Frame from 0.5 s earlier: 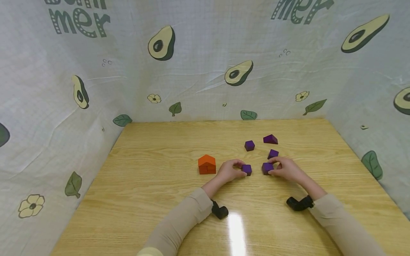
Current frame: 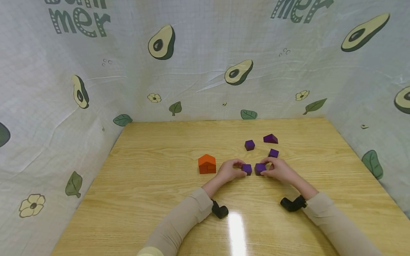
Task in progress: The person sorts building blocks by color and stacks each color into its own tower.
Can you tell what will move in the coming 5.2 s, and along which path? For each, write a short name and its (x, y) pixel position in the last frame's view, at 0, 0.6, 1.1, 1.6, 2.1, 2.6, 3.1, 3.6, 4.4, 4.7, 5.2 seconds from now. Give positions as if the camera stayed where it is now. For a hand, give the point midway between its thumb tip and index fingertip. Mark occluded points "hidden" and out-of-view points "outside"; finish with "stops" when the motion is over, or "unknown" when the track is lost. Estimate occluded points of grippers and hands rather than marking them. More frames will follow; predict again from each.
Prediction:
purple cube block: (274, 154) (274, 154) (274, 154) (274, 154) (274, 154) (274, 154) (273, 154) (274, 155) (267, 160) (259, 162) (249, 164)
right hand: (264, 170) (259, 172) (258, 172) (258, 172) (258, 172) (272, 157) (277, 153) (278, 154) (271, 160) (263, 163) (252, 165)

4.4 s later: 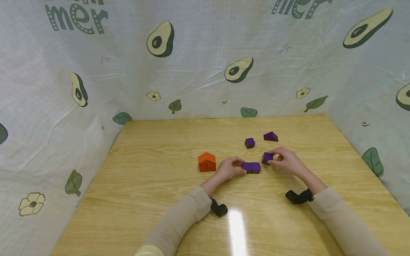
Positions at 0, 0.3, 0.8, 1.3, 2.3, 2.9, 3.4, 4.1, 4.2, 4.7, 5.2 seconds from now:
purple cube block: (268, 158) (259, 161) (249, 163) stops
right hand: (272, 159) (263, 161) (253, 164) (251, 164) (252, 164) (252, 163) (258, 158) (261, 145) (260, 144) (253, 142) (252, 141)

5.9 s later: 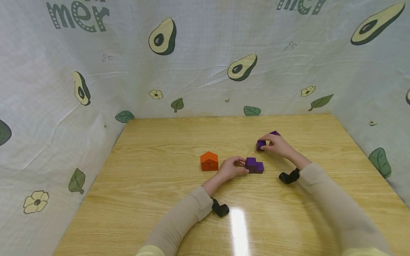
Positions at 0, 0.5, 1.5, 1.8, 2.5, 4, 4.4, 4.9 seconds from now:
purple cube block: (261, 145) (265, 153) (261, 162) stops
right hand: (264, 144) (268, 153) (263, 163) (262, 164) (262, 164) (262, 162) (274, 148) (286, 135)

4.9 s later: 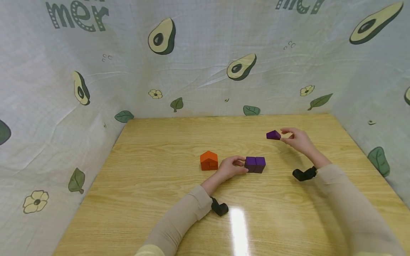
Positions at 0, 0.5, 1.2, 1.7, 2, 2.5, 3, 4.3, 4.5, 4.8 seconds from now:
purple triangular block: (274, 135) (274, 135) (273, 134) (274, 136) (276, 138) (269, 148) (262, 155) (256, 159) stops
right hand: (285, 134) (284, 134) (281, 136) (282, 137) (283, 139) (277, 151) (269, 159) (267, 162) stops

